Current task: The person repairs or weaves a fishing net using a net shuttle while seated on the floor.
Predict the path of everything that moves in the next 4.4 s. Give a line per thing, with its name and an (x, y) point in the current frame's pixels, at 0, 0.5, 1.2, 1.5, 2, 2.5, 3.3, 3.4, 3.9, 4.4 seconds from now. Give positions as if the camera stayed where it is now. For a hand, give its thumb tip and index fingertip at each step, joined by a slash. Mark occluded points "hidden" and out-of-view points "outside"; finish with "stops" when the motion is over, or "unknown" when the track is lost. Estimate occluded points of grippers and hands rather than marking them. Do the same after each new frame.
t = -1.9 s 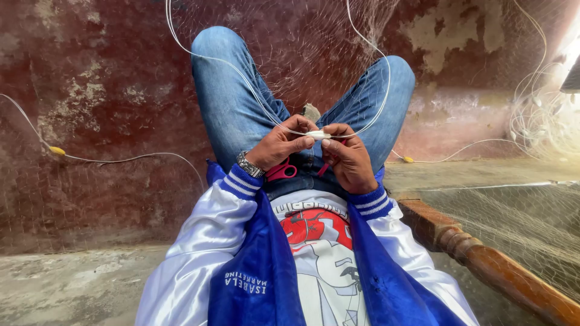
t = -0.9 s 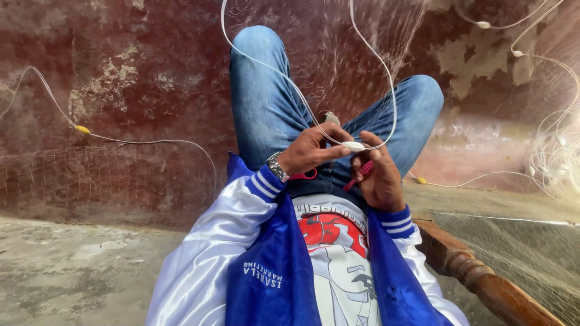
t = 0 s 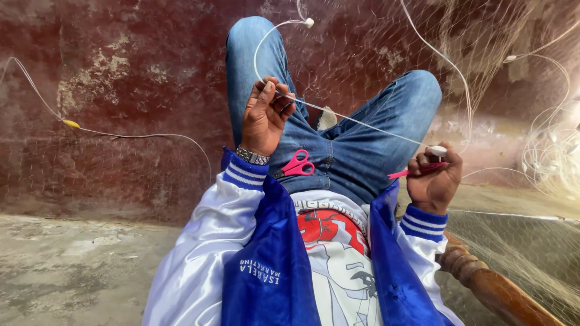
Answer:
fishing net with white cord and floats: (358, 122) (358, 133) (358, 140) (358, 139) (364, 137) (342, 136) (325, 135) (326, 136) (322, 131) (355, 130)
pink net shuttle: (418, 170) (416, 170) (419, 171) (422, 171) (388, 169) (360, 170) (451, 169) (446, 170) (430, 172) (378, 168)
left hand: (269, 85)/(273, 81) (273, 85)/(278, 83) (269, 84)/(275, 80) (270, 84)/(275, 81) (244, 72)/(230, 62) (309, 114)/(337, 121) (134, 85)/(148, 78) (131, 84)/(144, 78) (120, 85)/(126, 81) (283, 112)/(289, 97)
right hand: (450, 150)/(443, 147) (448, 150)/(440, 148) (451, 153)/(445, 152) (455, 156)/(451, 154) (406, 146)/(415, 142) (379, 145)/(384, 138) (482, 155)/(488, 157) (476, 156)/(483, 155) (471, 160)/(464, 158) (400, 144)/(408, 132)

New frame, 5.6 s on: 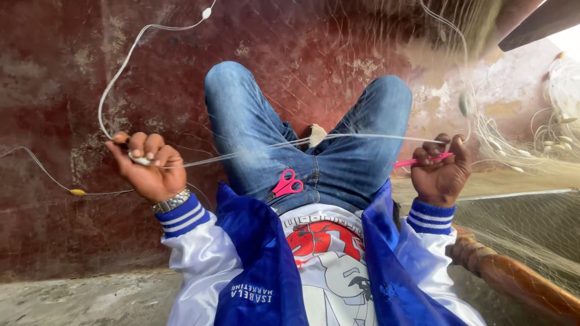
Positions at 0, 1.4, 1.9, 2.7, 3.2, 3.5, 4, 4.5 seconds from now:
fishing net with white cord and floats: (299, 141) (302, 157) (299, 141) (300, 133) (281, 136) (286, 126) (330, 144) (346, 142)
pink net shuttle: (423, 160) (430, 183) (437, 177) (416, 173) (413, 174) (413, 176) (364, 175) (368, 179)
pink-handled scissors: (284, 187) (284, 187) (284, 187) (284, 187) (284, 187) (284, 187) (290, 179) (297, 184)
left hand: (110, 148)/(118, 140) (112, 153)/(96, 138) (111, 147)/(98, 132) (109, 127)/(98, 113) (111, 126)/(101, 112) (109, 122)/(100, 111) (294, 181)/(291, 164) (297, 189)/(304, 169)
right hand: (455, 140)/(458, 141) (485, 166)/(471, 152) (477, 159)/(466, 157) (438, 160)/(441, 151) (438, 165)/(439, 156) (444, 155)/(438, 155) (377, 142)/(371, 145) (386, 144)/(378, 149)

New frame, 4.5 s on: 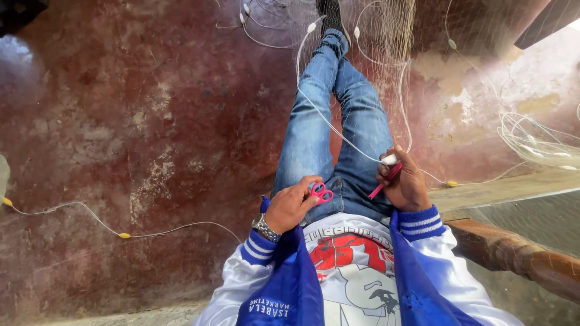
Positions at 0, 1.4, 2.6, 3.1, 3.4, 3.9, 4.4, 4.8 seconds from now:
fishing net with white cord and floats: (358, 149) (335, 164) (322, 156) (320, 156) (324, 158) (320, 161) (320, 165) (323, 156)
pink net shuttle: (385, 182) hidden (422, 167) (444, 168) (450, 168) (457, 172) (451, 173) (449, 173)
left hand: (317, 198)/(321, 179) (330, 168)/(328, 162) (193, 165)/(201, 158) (166, 173)/(174, 165) (167, 173)/(173, 164) (172, 172)/(178, 164) (165, 176)/(171, 168) (159, 176)/(166, 168)
right hand: (396, 146)/(390, 151) (343, 160)/(349, 155) (443, 141)/(448, 145) (467, 146)/(466, 152) (474, 147)/(473, 154) (481, 149)/(483, 159) (491, 143)/(477, 152) (483, 146)/(473, 154)

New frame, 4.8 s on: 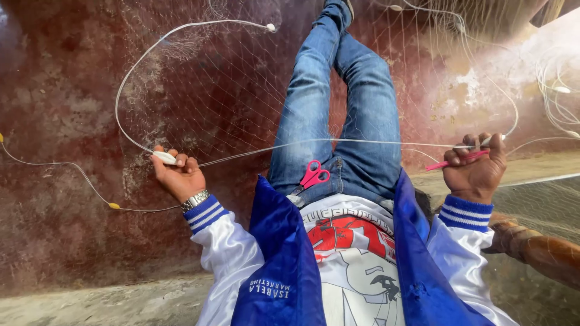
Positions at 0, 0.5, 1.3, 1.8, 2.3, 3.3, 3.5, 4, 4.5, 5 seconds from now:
fishing net with white cord and floats: (326, 139) (323, 141) (321, 145) (295, 135) (359, 144) (271, 144) (272, 145) (292, 166) (329, 157) (361, 121)
pink net shuttle: (457, 160) (456, 160) (455, 165) (429, 164) (365, 167) (354, 172) (347, 169) (355, 177) stops
left hand: (153, 156)/(159, 148) (151, 157)/(157, 149) (149, 154)/(150, 150) (82, 139)/(88, 127) (272, 163)/(279, 150) (243, 137)/(261, 140) (245, 137)/(262, 141) (289, 166)/(276, 150) (294, 152)/(281, 145) (265, 88)/(258, 91)
right hand: (495, 134)/(484, 142) (489, 134)/(481, 131) (494, 139)/(485, 146) (453, 136)/(447, 136) (363, 143)/(364, 135) (355, 175)/(352, 171) (345, 172)/(344, 168) (334, 149)/(316, 145) (408, 136)/(401, 135) (505, 142)/(500, 142)

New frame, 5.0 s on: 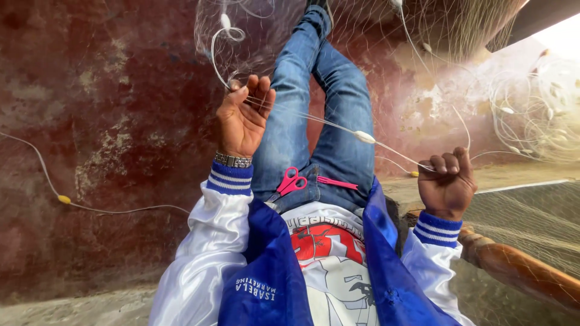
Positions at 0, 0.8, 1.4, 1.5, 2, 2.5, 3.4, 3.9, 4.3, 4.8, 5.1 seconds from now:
fishing net with white cord and floats: (340, 127) (301, 146) (328, 152) (326, 153) (318, 165) (340, 162) (330, 173) (306, 153) (262, 77) (238, 74) (218, 76)
pink-handled scissors: (287, 185) (287, 185) (287, 185) (287, 185) (287, 185) (287, 185) (287, 185) (287, 185) (290, 169) (293, 173) (294, 175)
left hand: (245, 88)/(238, 90) (292, 144)/(282, 142) (279, 133)/(271, 133) (262, 132)/(253, 133) (242, 144)/(233, 140) (323, 109)/(351, 110) (307, 106)/(353, 103) (261, 67)/(276, 77) (233, 82)/(256, 92) (256, 92)/(237, 97) (240, 92)/(226, 99)
right hand: (466, 153)/(462, 154) (436, 146)/(418, 136) (419, 160)/(410, 163) (423, 160)/(413, 164) (428, 159)/(416, 161) (416, 167)/(403, 168) (423, 172)/(410, 173) (384, 157)/(380, 163) (282, 197)/(276, 190) (280, 189)/(284, 187) (298, 183)/(293, 175)

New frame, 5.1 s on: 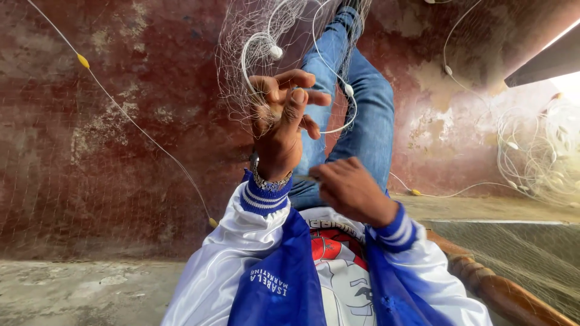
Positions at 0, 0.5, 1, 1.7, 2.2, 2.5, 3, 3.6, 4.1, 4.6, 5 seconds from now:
fishing net with white cord and floats: (276, 68) (291, 69) (298, 69) (295, 70) (298, 72) (266, 66) (267, 73) (290, 64) (275, 33) (273, 28) (321, 47)
pink net shuttle: (350, 190) (350, 190) (350, 190) (350, 190) (350, 190) (350, 190) (350, 190) (350, 190) (350, 190) (369, 174) (422, 136)
pink-handled scissors: (317, 179) (374, 105) (376, 85) (386, 106) (380, 101) (342, 158) (355, 190) (351, 186) (350, 191) (368, 200) (368, 200)
left hand: (297, 89)/(278, 94) (315, 100)/(295, 108) (325, 107)/(304, 112) (331, 110)/(309, 113) (327, 110)/(308, 116) (280, 82)/(264, 86) (268, 74)/(252, 76) (296, 75)/(283, 77) (272, 26)/(263, 41) (285, 20)/(273, 53) (332, 62)/(330, 58)
right hand: (321, 188)/(318, 180) (368, 103)/(369, 105) (371, 88)/(369, 90) (369, 98)/(370, 103) (375, 100)/(369, 99) (338, 162)/(342, 150) (354, 197)/(351, 189) (350, 185)/(348, 181) (351, 187)/(355, 186) (380, 180)/(378, 175) (426, 146)/(433, 138)

